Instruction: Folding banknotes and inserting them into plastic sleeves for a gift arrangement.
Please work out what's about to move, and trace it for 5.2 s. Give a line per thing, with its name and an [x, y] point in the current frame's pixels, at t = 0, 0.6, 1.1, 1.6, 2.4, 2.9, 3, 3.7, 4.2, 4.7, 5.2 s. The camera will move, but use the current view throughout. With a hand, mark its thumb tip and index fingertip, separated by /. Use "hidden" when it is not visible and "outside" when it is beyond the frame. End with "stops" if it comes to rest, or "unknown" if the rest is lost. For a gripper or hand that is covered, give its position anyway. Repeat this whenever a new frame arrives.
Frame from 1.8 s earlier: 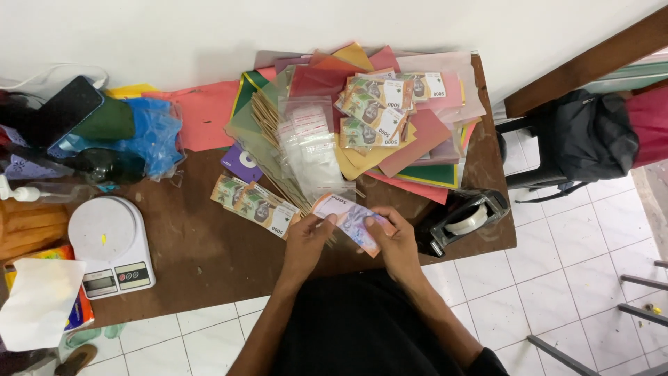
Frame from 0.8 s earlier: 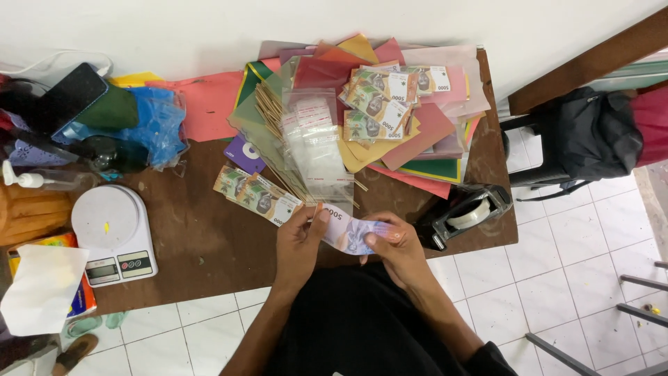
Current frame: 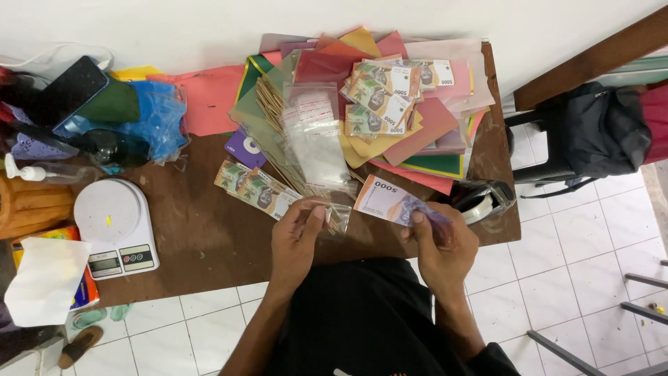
5000 rupiah banknote: [397, 205] [396, 227] [383, 240] [385, 244] [385, 251] [381, 248] [379, 248] [368, 243] [359, 245] stops
clear plastic sleeve: [328, 216] [327, 259] [328, 264] [331, 260] [336, 270] [343, 265] [344, 265] [352, 255] [351, 254] [353, 249] [355, 248]
left hand: [319, 207]/[329, 201] [334, 228]/[341, 225] [337, 232]/[343, 227] [338, 241]/[344, 234] [348, 252]/[351, 243] [354, 254]/[359, 243] [354, 252]/[359, 242] [351, 246]/[353, 236] [351, 244]/[355, 234] [351, 234]/[358, 230] [355, 228]/[363, 223]
right hand: [416, 209]/[418, 205] [416, 234]/[422, 229] [398, 245]/[402, 239] [409, 251]/[415, 232] [406, 255]/[416, 230] [398, 238]/[406, 230] [398, 240]/[403, 232] [386, 235]/[387, 236] [371, 241]/[367, 237] [374, 236]/[373, 237] [372, 229]/[370, 228]

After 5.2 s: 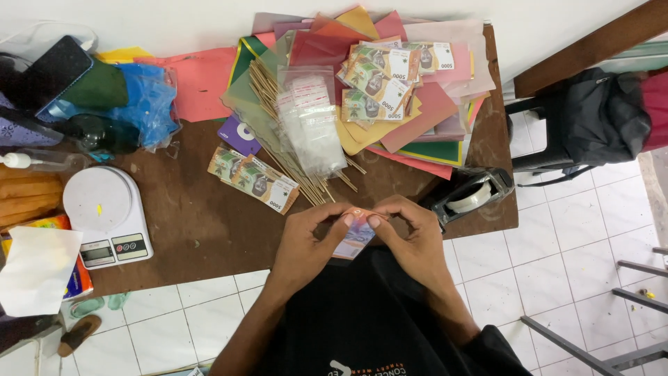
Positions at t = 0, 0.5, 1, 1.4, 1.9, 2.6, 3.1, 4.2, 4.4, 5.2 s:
5000 rupiah banknote: [354, 234] [348, 237] [342, 243] [339, 243] [346, 248] [342, 242] [343, 241] [341, 234] [348, 237] [347, 246]
left hand: [352, 216]/[360, 211] [348, 212]/[357, 204] [346, 209]/[355, 204] [334, 202]/[344, 200] [344, 217]/[347, 209] [338, 218]/[348, 214] [348, 212]/[355, 209] [333, 215]/[337, 209] [341, 217]/[346, 209] [340, 229]/[346, 221]
right hand: [370, 218]/[367, 217] [364, 220]/[366, 209] [347, 226]/[350, 215] [360, 221]/[371, 196] [364, 220]/[364, 214] [359, 223]/[358, 222] [361, 222]/[362, 220] [417, 222]/[458, 223] [422, 219]/[460, 221] [449, 221]/[450, 220]

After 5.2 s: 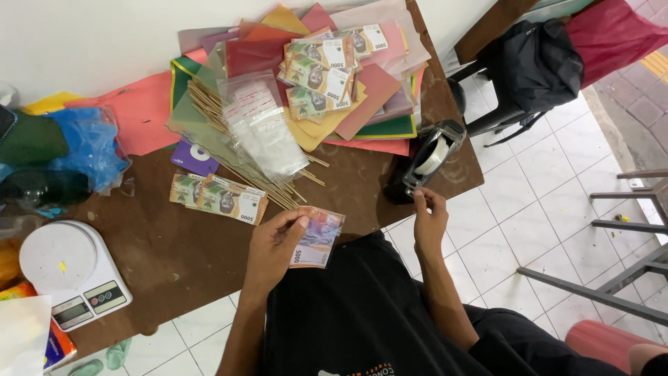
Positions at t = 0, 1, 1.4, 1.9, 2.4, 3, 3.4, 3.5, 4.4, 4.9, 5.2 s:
5000 rupiah banknote: [317, 237] [307, 232] [308, 230] [311, 229] [313, 229] [318, 231] [320, 230] [320, 230] [311, 218] stops
clear plastic sleeve: [317, 237] [307, 232] [308, 230] [311, 229] [313, 229] [318, 231] [320, 230] [320, 230] [311, 218] stops
left hand: [307, 221]/[311, 213] [299, 216]/[303, 210] [300, 216]/[305, 210] [304, 216]/[308, 209] [307, 214]/[312, 209] [313, 216]/[317, 210] [314, 215]/[319, 209] [314, 215]/[318, 210] [300, 197]/[306, 188] [302, 204]/[306, 194] [307, 206]/[311, 198]
right hand: [416, 191]/[418, 190] [412, 203]/[409, 204] [409, 204]/[405, 203] [406, 205]/[403, 205] [401, 200]/[398, 204] [399, 200]/[394, 203] [400, 202]/[396, 207] [400, 203]/[398, 207] [346, 219]/[362, 177] [325, 203]/[338, 163] [322, 199]/[335, 161]

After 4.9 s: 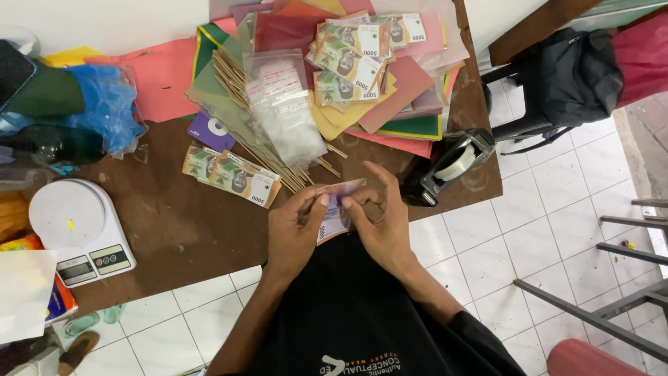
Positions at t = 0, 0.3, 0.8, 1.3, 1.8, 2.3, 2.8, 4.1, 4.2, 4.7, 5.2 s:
5000 rupiah banknote: [334, 211] [335, 212] [335, 216] [334, 217] [325, 206] [318, 197] [289, 178] [352, 57] stops
clear plastic sleeve: [334, 211] [335, 212] [335, 216] [334, 217] [325, 206] [318, 197] [289, 178] [352, 57] stops
left hand: [325, 198]/[330, 188] [330, 201]/[335, 193] [336, 197]/[335, 194] [328, 195]/[327, 200] [309, 186]/[309, 191] [318, 193]/[319, 189] [284, 178]/[284, 166] [248, 147]/[264, 137] [246, 149]/[262, 137] [254, 157]/[264, 147] [251, 174]/[257, 166]
right hand: [348, 200]/[368, 160] [345, 195]/[365, 158] [342, 198]/[358, 160] [339, 199]/[356, 163] [333, 217]/[339, 196] [333, 209]/[335, 207] [325, 206]/[328, 192] [283, 242]/[263, 230] [290, 244]/[268, 235] [287, 251]/[265, 242] [291, 236]/[295, 232]

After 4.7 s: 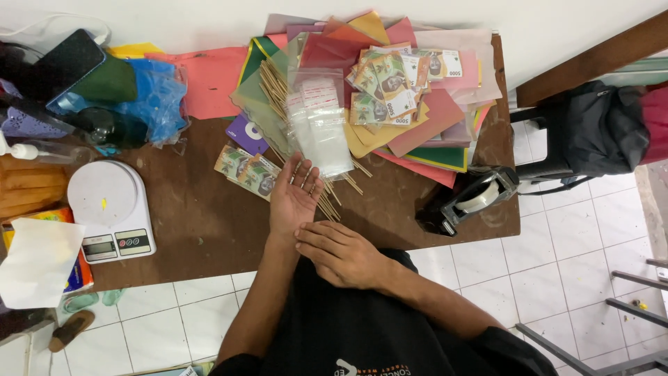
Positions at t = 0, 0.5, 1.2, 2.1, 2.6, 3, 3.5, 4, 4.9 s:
5000 rupiah banknote: [260, 178] [260, 178] [272, 182] [336, 186] [324, 189] [331, 198] [346, 189] [351, 195] [382, 167]
clear plastic sleeve: hidden hidden hidden hidden hidden hidden hidden [322, 131] [338, 180]
left hand: [287, 164]/[298, 156] [280, 179]/[286, 173] [295, 198]/[275, 176] [311, 197]/[307, 169] [297, 185]/[302, 186] [295, 183]/[307, 183] [309, 160]/[311, 157] [322, 128]/[317, 118] [332, 178]/[331, 171]
right hand: [313, 258]/[293, 247] [312, 244]/[316, 241] [323, 236]/[324, 231] [341, 190]/[345, 195] [344, 195]/[346, 200] [339, 191]/[342, 196] [355, 185]/[359, 193] [361, 190]/[363, 198] [380, 187]/[385, 169]

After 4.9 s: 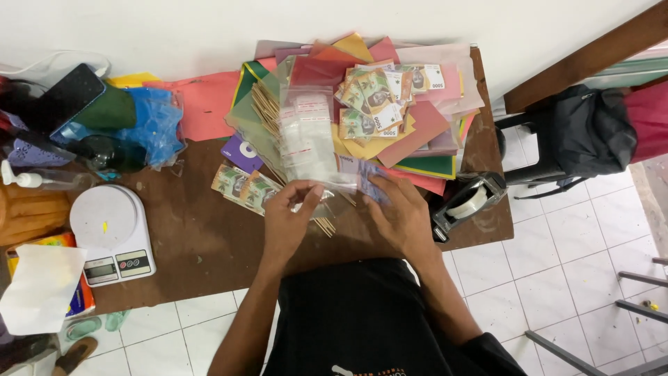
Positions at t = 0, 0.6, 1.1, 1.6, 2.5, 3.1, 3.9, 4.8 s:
5000 rupiah banknote: [363, 178] [351, 193] [361, 194] [357, 198] [353, 205] [399, 185] [376, 206] [376, 214]
clear plastic sleeve: [326, 192] [328, 207] [343, 209] [348, 213] [340, 211] [334, 211] [334, 222] [329, 225]
left hand: [320, 191]/[318, 184] [335, 207]/[332, 205] [344, 208]/[337, 185] [333, 202]/[339, 204] [340, 204]/[344, 204] [325, 208]/[330, 210] [332, 209]/[335, 211] [337, 214]/[337, 213]
right hand: [366, 197]/[369, 179] [358, 206]/[360, 196] [367, 203]/[362, 202] [369, 203]/[363, 204] [359, 206]/[359, 211] [414, 195]/[425, 188] [396, 215]/[400, 208] [397, 216]/[396, 202]

